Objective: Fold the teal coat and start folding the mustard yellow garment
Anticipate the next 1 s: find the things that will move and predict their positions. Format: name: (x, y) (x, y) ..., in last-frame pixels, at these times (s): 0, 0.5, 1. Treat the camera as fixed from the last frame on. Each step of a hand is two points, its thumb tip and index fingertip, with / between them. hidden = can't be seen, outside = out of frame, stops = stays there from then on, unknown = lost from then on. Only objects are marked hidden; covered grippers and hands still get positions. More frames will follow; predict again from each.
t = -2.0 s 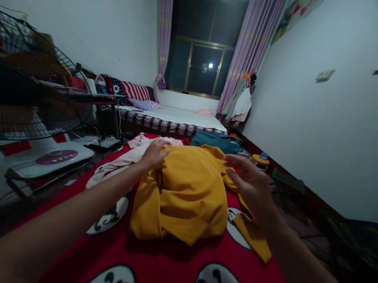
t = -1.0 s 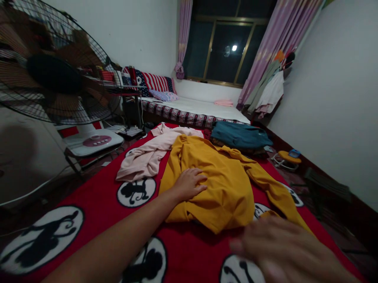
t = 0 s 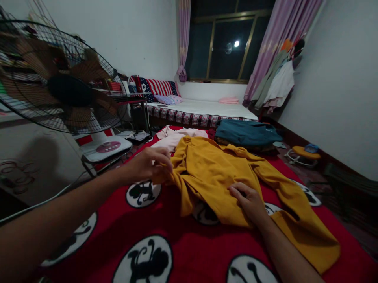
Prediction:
right hand: (230, 188)/(228, 191) (234, 187)/(231, 189) (254, 202)/(250, 197)

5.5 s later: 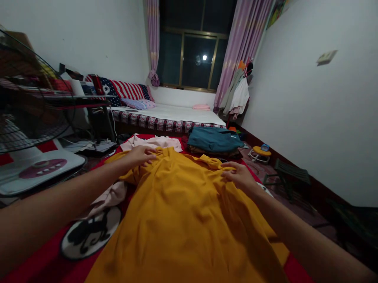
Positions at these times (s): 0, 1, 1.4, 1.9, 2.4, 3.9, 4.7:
mustard yellow garment: (186, 208) (191, 208) (193, 208) (191, 211) (195, 212) (199, 204) (191, 193)

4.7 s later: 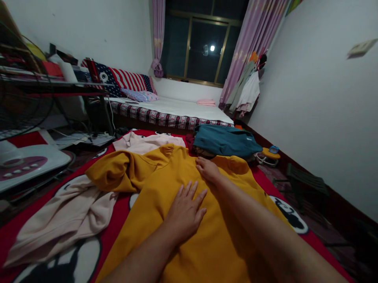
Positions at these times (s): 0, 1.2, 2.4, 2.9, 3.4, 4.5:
mustard yellow garment: (198, 211) (208, 251) (199, 236) (213, 254) (209, 234) (209, 240)
left hand: (206, 208)/(207, 190) (188, 255)/(196, 222) (108, 182)/(107, 175) (160, 132)/(161, 128) (186, 234)/(190, 214) (182, 230)/(188, 232)
right hand: (199, 163)/(197, 157) (245, 255)/(233, 230) (214, 229)/(210, 225) (216, 230)/(211, 228) (227, 214)/(223, 204) (239, 176)/(242, 180)

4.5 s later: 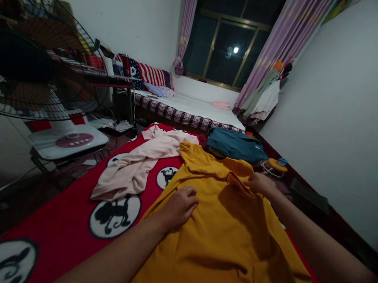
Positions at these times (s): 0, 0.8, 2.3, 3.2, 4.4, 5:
mustard yellow garment: (213, 216) (208, 219) (219, 198) (224, 205) (228, 221) (229, 216)
left hand: (195, 204)/(199, 206) (150, 226)/(150, 219) (211, 203)/(208, 189) (210, 203)/(209, 190) (217, 197)/(214, 186) (210, 191)/(215, 185)
right hand: (243, 176)/(245, 179) (204, 166)/(209, 165) (209, 146)/(211, 149) (198, 158)/(197, 158) (228, 230)/(223, 219) (248, 179)/(248, 177)

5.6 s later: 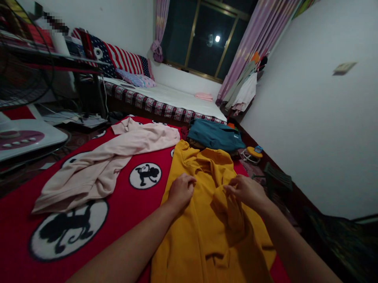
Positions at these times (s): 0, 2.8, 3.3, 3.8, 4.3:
mustard yellow garment: (207, 206) (213, 221) (207, 209) (205, 204) (205, 204)
left hand: (192, 184)/(197, 182) (184, 171)/(185, 166) (190, 179)/(191, 176) (206, 187)/(205, 190) (207, 182)/(204, 173)
right hand: (226, 187)/(230, 190) (276, 175)/(271, 174) (210, 189)/(209, 187) (213, 166)/(209, 169) unknown

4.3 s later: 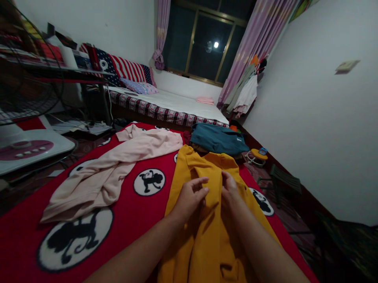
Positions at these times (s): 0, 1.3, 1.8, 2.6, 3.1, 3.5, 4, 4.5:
mustard yellow garment: (210, 211) (218, 206) (213, 203) (212, 202) (213, 212) (214, 221) (213, 222) (212, 209)
left hand: (211, 188)/(208, 178) (203, 149)/(200, 157) (195, 150)/(194, 150) (195, 162)/(200, 156) (192, 171)/(187, 160) (180, 194)/(186, 174) (183, 201)/(197, 183) (187, 181)/(189, 173)

